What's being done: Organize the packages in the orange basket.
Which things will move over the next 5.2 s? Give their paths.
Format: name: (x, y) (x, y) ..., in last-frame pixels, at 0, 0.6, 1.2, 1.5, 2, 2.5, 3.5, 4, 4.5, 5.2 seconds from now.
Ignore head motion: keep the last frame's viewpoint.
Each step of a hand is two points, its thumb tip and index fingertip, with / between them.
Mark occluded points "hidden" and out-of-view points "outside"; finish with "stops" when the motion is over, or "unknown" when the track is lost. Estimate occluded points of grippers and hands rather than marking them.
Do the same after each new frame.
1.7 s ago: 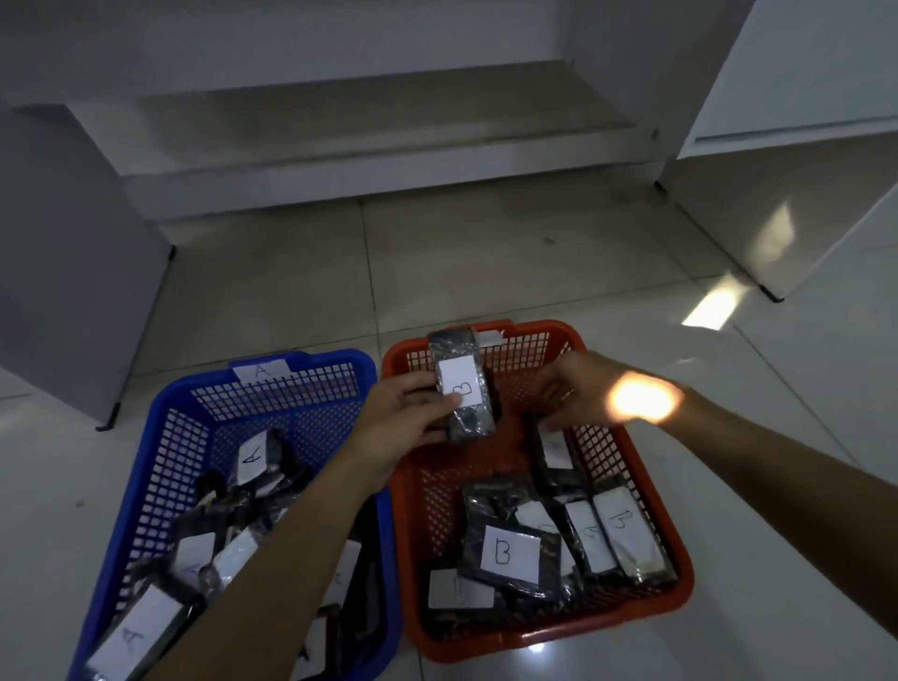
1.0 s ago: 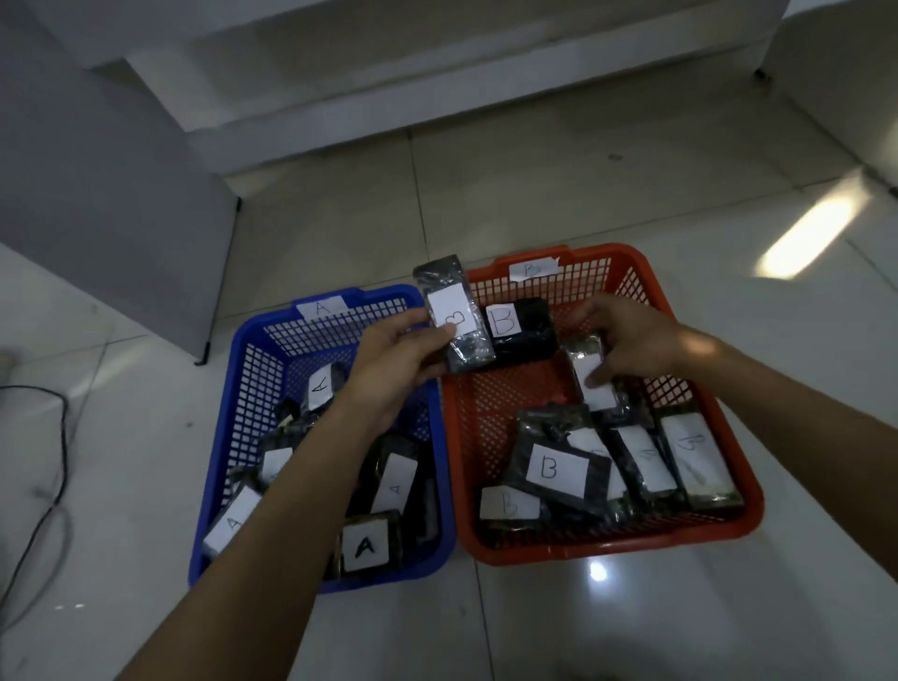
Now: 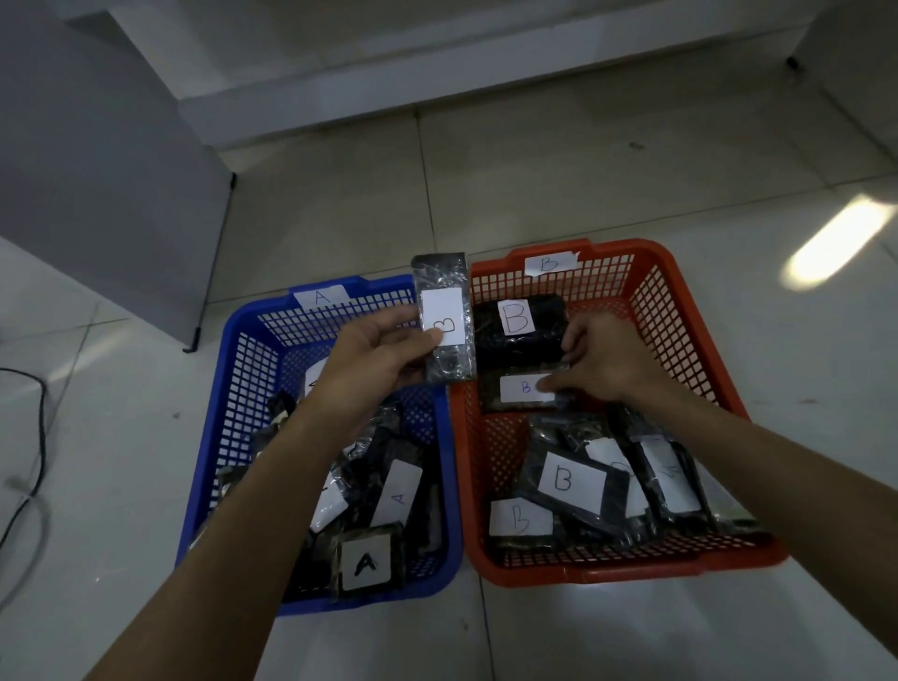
narrow shiny black package labeled B: (443, 317) (596, 312) (581, 340) (583, 341) (583, 339) (563, 338) (584, 339) stops
small white-faced package labeled B: (669, 475) (669, 475) (669, 475) (669, 475) (669, 475) (669, 475) (638, 458) (595, 403) (555, 368) (534, 351)
long yellowish package labeled B: (727, 498) (727, 498) (727, 498) (727, 498) (727, 498) (727, 498) (727, 498) (727, 498) (687, 450) (602, 330)
left hand: (440, 336)/(439, 312) (568, 333)/(559, 309) (523, 389)/(536, 313) (516, 391)/(533, 312) (519, 393)/(520, 309) (495, 395)/(500, 309) (624, 445)/(610, 395) (582, 387)/(586, 352) (542, 352)/(555, 336) (526, 343)/(531, 319)
right hand: (541, 388)/(564, 355) (595, 334)/(595, 310) (586, 346)/(592, 338) (590, 350)/(593, 337) (589, 338)/(587, 327) (568, 343)/(571, 330) (637, 450)/(617, 423) (612, 417)/(600, 377) (673, 425)/(639, 391) (603, 357)/(595, 305)

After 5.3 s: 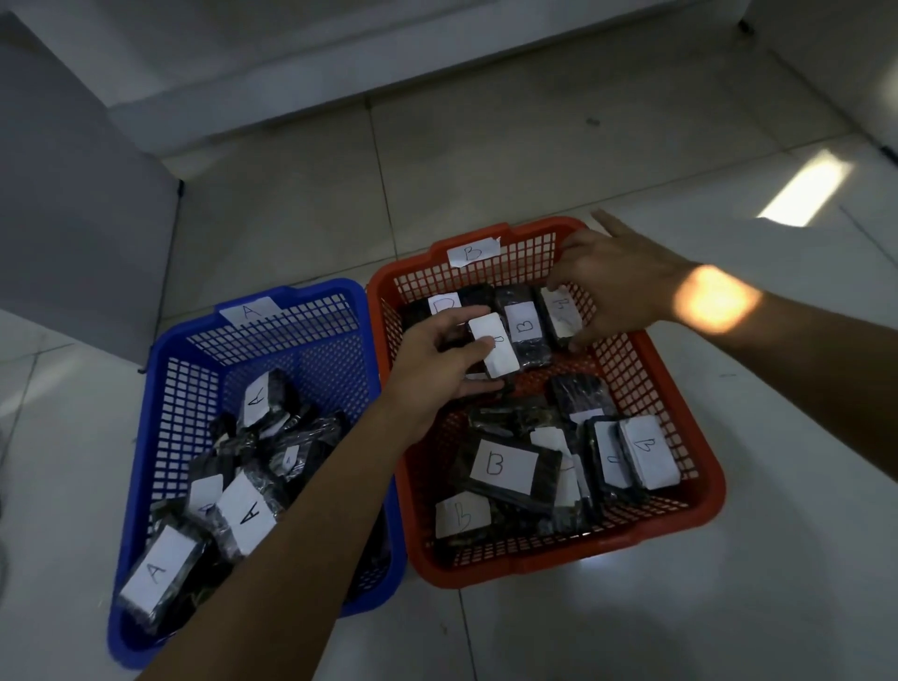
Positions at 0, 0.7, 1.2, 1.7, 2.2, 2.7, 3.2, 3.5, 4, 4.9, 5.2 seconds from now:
small white-faced package labeled B: (492, 345) (539, 290) (561, 281) stops
small white-faced package labeled B: (650, 452) (650, 452) (650, 452) (650, 452) (656, 464) (645, 363) (619, 363) (617, 345) (571, 362) (574, 358) (577, 353)
small dark package with white B label: (610, 456) (610, 456) (610, 456) (610, 456) (607, 461) (525, 327) (521, 285) stops
left hand: (491, 344)/(492, 313) (556, 324)/(536, 270) (573, 311)/(548, 254) (579, 409)/(580, 373) (622, 463)/(600, 419) (517, 311)/(518, 289) (525, 293)/(515, 265) (597, 341)/(588, 283) (579, 383)/(582, 323) (575, 376)/(582, 338) (580, 373)/(576, 321)
right hand: (571, 351)/(553, 290) (584, 286)/(594, 248) (615, 289)/(601, 303) (640, 445)/(614, 371) (642, 485)/(640, 429) (657, 347)/(650, 337) (643, 361)/(638, 340) (639, 347)/(640, 333) (595, 364)/(599, 347) (633, 410)/(641, 385) (629, 410)/(641, 385)

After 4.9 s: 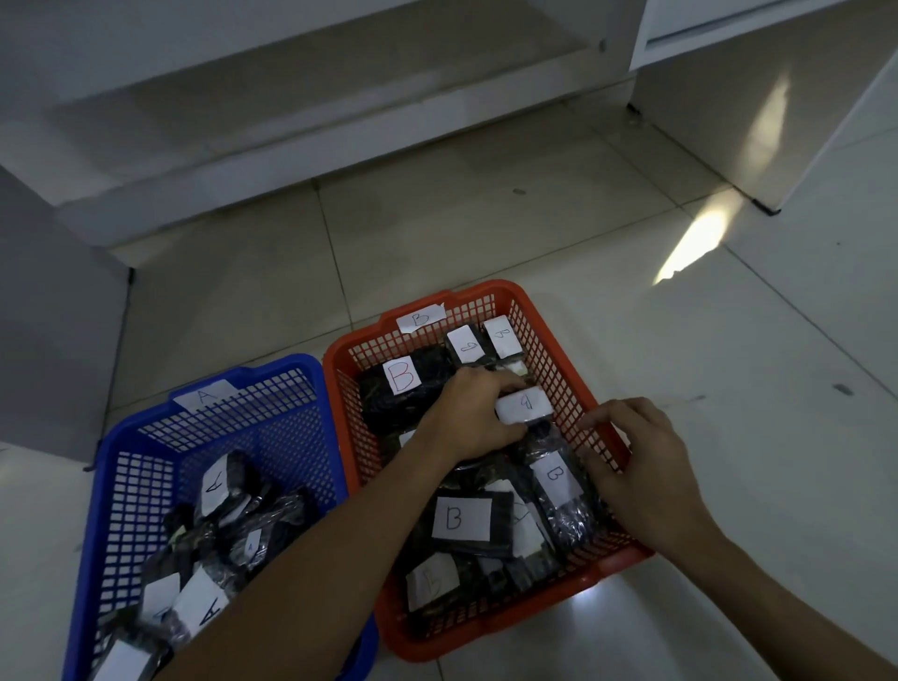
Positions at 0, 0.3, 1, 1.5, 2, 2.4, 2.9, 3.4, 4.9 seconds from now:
black rectangular package labeled B: (464, 520) (464, 520) (464, 520) (442, 506) (371, 428) (425, 426) (428, 435) hidden (421, 440)
long dark package labeled B: (519, 522) (519, 522) (519, 522) (516, 514) (524, 421) (520, 395) (509, 402) (435, 401) (405, 357)
left hand: (525, 425)/(528, 387) (530, 421)/(520, 372) (495, 457)/(498, 414) (443, 545)/(454, 469) (388, 464)/(364, 394) (427, 456)/(420, 404) (429, 452)/(421, 401) (456, 459)/(422, 352) (382, 371)/(390, 346)
right hand: (579, 452)/(581, 428) (575, 451)/(581, 427) (555, 464)/(559, 440) (510, 582)/(518, 488) (533, 444)/(526, 441) (528, 412)/(518, 399) (520, 423)/(513, 406) (442, 419)/(442, 413) (431, 346)/(437, 345)

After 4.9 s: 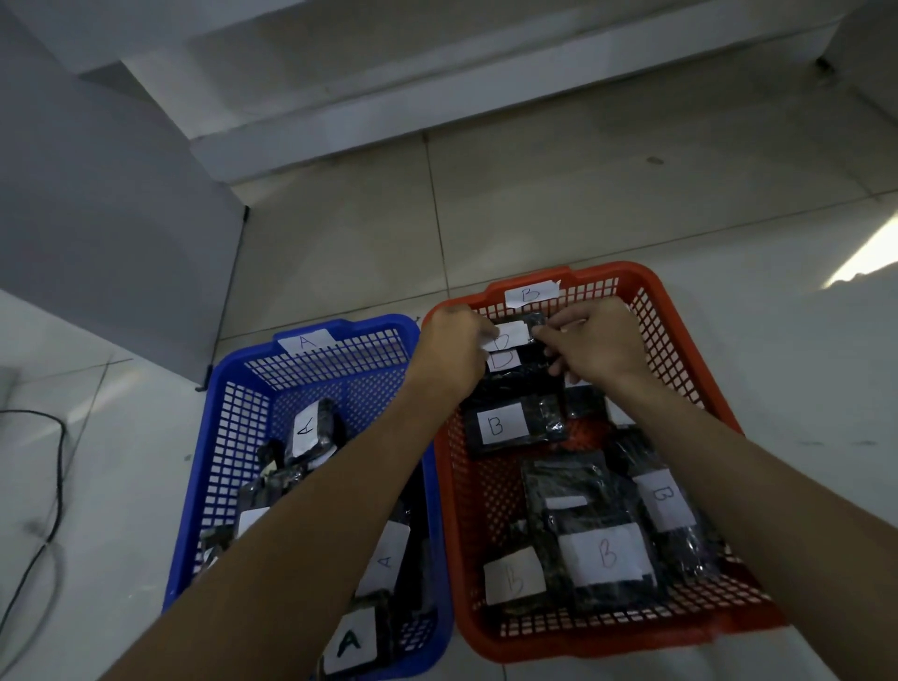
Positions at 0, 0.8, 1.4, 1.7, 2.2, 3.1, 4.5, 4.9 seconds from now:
long dark package labeled B: (508, 334) (506, 358) stops
large flat shiny package labeled B: (567, 489) (568, 482) (477, 393) (425, 375) (479, 380) (521, 388) (427, 373) (410, 371)
dark package with wide red B label: (606, 559) (608, 559) (673, 415) (662, 416) (696, 418) (712, 524) (690, 577) (690, 577)
flat black package labeled B: hidden hidden (577, 526) (577, 526) (577, 526) (577, 526) (619, 415) (567, 435)
left hand: (481, 345)/(492, 320) (554, 494)/(536, 450) (435, 412)/(429, 389) (388, 346)/(401, 344) (476, 374)/(480, 356) (510, 393)/(507, 358) (413, 390)/(411, 354) (394, 388)/(394, 354)
right hand: (539, 327)/(545, 327) (618, 575)/(621, 523) (686, 416)/(676, 394) (671, 410)/(657, 385) (705, 416)/(695, 388) (705, 481)/(662, 468) (620, 383)/(599, 373) (572, 441)/(557, 396)

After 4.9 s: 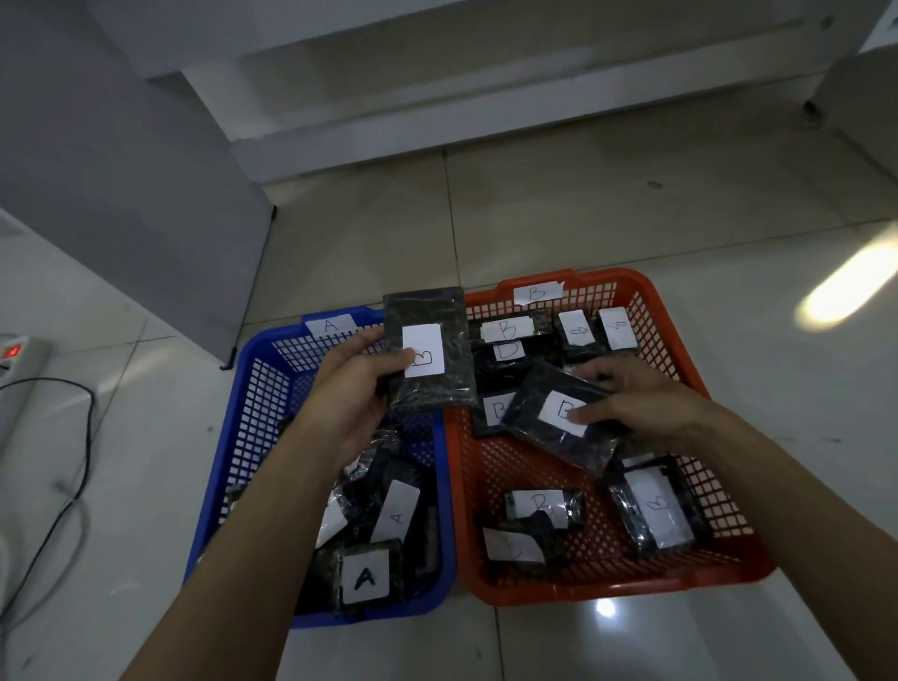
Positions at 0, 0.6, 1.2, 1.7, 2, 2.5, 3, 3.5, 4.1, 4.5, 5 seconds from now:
large flat shiny package labeled B: (428, 350) (436, 358) (452, 369) (466, 354) (464, 364) (541, 458) (556, 466) (551, 473) (532, 472) stops
flat black package labeled B: (564, 416) (540, 456) (538, 479) (543, 491) (546, 500) hidden hidden hidden hidden hidden hidden
small olive package with faint B label: (516, 545) (516, 545) (516, 545) (490, 486) (517, 453) (649, 420) (633, 445) (637, 446) (525, 397) (503, 396) (507, 398)
small shiny package with red B label: (543, 508) (543, 508) (543, 508) (543, 508) (543, 508) (543, 508) (543, 508) (543, 508) (543, 508) (543, 508) (562, 551)
left hand: (414, 362)/(415, 334) (423, 366)/(419, 339) (440, 374)/(436, 337) (450, 357)/(450, 327) (445, 363)/(451, 342) (538, 441)/(551, 414) (551, 505)/(567, 420) (532, 504)/(560, 428) (511, 415)/(512, 373) (511, 407)/(502, 365) (512, 410)/(503, 370)
right hand: (569, 422)/(556, 382) (545, 450)/(548, 424) (544, 443)/(551, 427) (490, 555)/(464, 444) (533, 491)/(508, 414) (647, 422)/(633, 377) (628, 446)/(626, 403) (631, 445)/(640, 406) (544, 406)/(545, 383) (511, 400)/(527, 377) (566, 565)/(548, 517)

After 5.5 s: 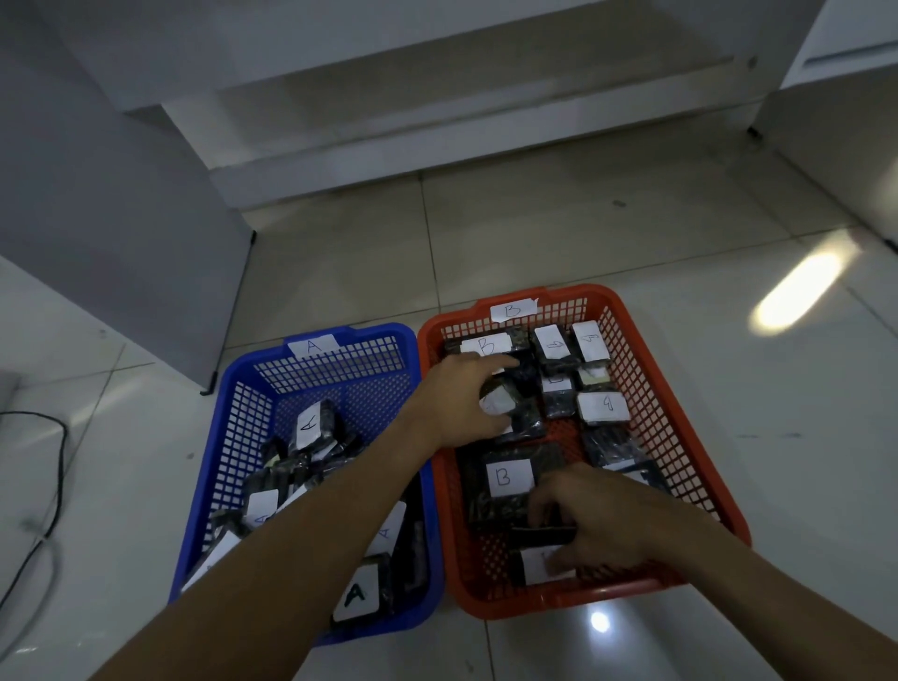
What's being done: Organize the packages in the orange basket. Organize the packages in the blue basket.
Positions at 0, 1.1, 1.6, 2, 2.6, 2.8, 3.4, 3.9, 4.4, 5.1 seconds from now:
small olive package with faint B label: (498, 402) (488, 409) (486, 410) stops
small shiny package with red B label: (544, 560) (561, 420) (528, 410) stops
small black package labeled A: (314, 424) (314, 424) (314, 424) (314, 424) (314, 424) (314, 424) (310, 424) (311, 403) (327, 372) (386, 395)
left hand: (513, 418)/(514, 360) (490, 430)/(482, 386) (489, 429)/(480, 397) (491, 430)/(483, 387) (303, 386)/(308, 340) (226, 402)/(236, 355) (295, 432)/(294, 391) (319, 432)/(319, 389) (325, 409)/(315, 352) (382, 421)/(367, 371)
right hand: (539, 565)/(526, 522) (560, 425)/(570, 409) (528, 418)/(540, 407) (533, 412)/(542, 400) (449, 350)/(457, 338) (369, 355)/(378, 353) (323, 425)/(333, 426) (318, 394)/(329, 389) (324, 362)/(337, 363) (395, 350)/(396, 315)

